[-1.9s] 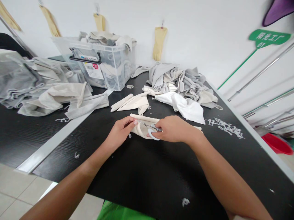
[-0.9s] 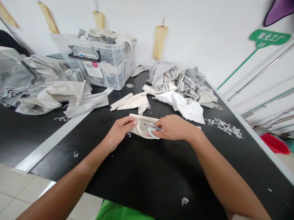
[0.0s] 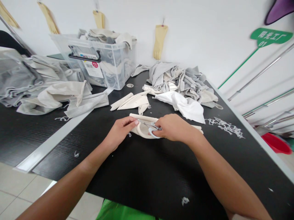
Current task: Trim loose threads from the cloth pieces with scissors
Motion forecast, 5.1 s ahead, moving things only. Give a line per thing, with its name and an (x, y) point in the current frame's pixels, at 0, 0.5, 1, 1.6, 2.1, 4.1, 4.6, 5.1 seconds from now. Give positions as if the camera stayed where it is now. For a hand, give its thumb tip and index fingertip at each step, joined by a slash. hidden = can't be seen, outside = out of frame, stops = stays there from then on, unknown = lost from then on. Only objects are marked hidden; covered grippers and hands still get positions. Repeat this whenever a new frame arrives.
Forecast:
scissors with pale blue handles: (153, 129) (151, 130) (147, 129) (148, 115) (160, 108) (201, 113) (201, 112) (193, 114)
long cream cloth piece: (146, 127) (144, 128) (145, 124) (155, 130) (158, 126) (56, 59) (56, 95) (53, 97)
grey and cream cloth panel: (137, 102) (137, 102) (137, 102) (137, 102) (137, 102) (137, 102) (137, 102) (136, 95)
left hand: (139, 121)/(140, 124) (139, 122)/(139, 125) (140, 123)/(140, 126) (140, 122)/(140, 124) (125, 118)/(132, 117) (39, 60)/(36, 53) (71, 103)/(62, 97) (121, 101)/(119, 97)
right hand: (153, 131)/(161, 131) (150, 131)/(159, 131) (145, 130)/(156, 133) (144, 120)/(147, 126) (153, 109)/(153, 114) (195, 110)/(192, 116) (195, 110)/(192, 116) (187, 113)/(185, 120)

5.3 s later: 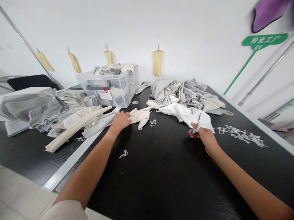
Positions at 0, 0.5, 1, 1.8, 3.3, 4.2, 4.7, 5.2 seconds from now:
scissors with pale blue handles: (198, 125) (197, 125) (197, 125) (190, 127) (188, 130) (192, 127) (191, 131) (221, 144)
grey and cream cloth panel: (141, 116) (138, 102) (182, 134) (181, 144) (184, 162) (179, 162) (175, 170) (177, 165)
left hand: (131, 120)/(130, 117) (130, 96)/(130, 92) (165, 119)/(161, 117) (171, 140)/(172, 135) (186, 166)/(180, 166) (160, 184)/(171, 202) (166, 149)/(167, 142) (159, 144)/(160, 141)
right hand: (191, 124)/(190, 132) (191, 123)/(189, 131) (191, 124)/(184, 126) (187, 130)/(188, 134) (181, 130)/(178, 134) (189, 128)/(192, 135) (185, 134)/(185, 138) (211, 146)/(208, 145)

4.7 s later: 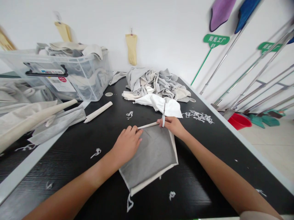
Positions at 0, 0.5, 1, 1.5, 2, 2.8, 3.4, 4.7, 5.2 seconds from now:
scissors with pale blue handles: (164, 118) (186, 125) (194, 143) (194, 151) (192, 158) (196, 167) (196, 169) hidden (191, 152)
grey and cream cloth panel: (148, 156) (150, 150) (154, 149) (156, 150) (158, 151) (162, 149) (154, 144) (152, 139) (151, 137)
left hand: (141, 138)/(143, 132) (136, 135)/(137, 131) (157, 133)/(156, 127) (175, 133)/(176, 128) (175, 127)/(172, 120) (168, 129)/(166, 120) (134, 123)/(133, 121) (124, 119)/(126, 118) (123, 117)/(125, 119)
right hand: (159, 121)/(159, 125) (179, 128)/(177, 128) (188, 144)/(185, 143) (188, 151)/(184, 147) (189, 158)/(184, 155) (193, 167)/(189, 160) (193, 169)/(190, 161) unknown

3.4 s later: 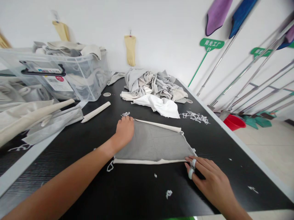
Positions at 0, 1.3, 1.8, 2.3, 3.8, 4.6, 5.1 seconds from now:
scissors with pale blue handles: (192, 168) hidden (187, 152) (142, 112) (131, 114) stops
grey and cream cloth panel: (152, 144) (150, 139) (149, 137) (145, 133) (145, 135) stops
left hand: (132, 123)/(131, 121) (122, 120)/(124, 119) (121, 117)/(123, 119) (121, 120)/(123, 120) (126, 120)/(125, 119) stops

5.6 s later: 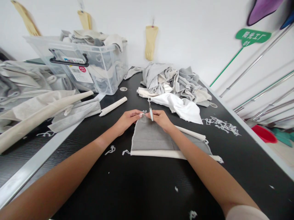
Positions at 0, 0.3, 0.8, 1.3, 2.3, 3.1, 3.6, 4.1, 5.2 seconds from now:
scissors with pale blue handles: (151, 112) (150, 113) (149, 113) (148, 112) (155, 119) (153, 118) (149, 122) stops
right hand: (145, 115)/(145, 116) (145, 116)/(143, 117) (144, 117)/(143, 117) (145, 115)/(147, 119) (154, 123)/(161, 123) (152, 121)/(160, 123) (148, 125)/(155, 125) (151, 122)/(158, 123) (147, 123)/(157, 123)

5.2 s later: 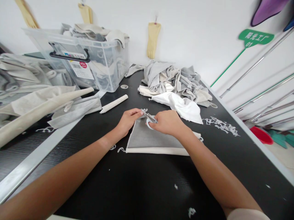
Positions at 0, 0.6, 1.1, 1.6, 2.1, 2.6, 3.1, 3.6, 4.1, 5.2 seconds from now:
scissors with pale blue handles: (151, 119) (151, 119) (152, 111) stops
left hand: (145, 112)/(145, 115) (145, 112)/(145, 115) (145, 112)/(147, 115) (145, 113)/(145, 114) (143, 111)/(140, 117) (134, 114)/(135, 114) (134, 111)/(133, 114) (129, 110)/(131, 112) (120, 109)/(122, 109) (138, 135)/(145, 119)
right hand: (148, 122)/(158, 122) (149, 122)/(157, 122) (149, 111)/(156, 121) (147, 115)/(147, 116) (148, 114)/(147, 116) stops

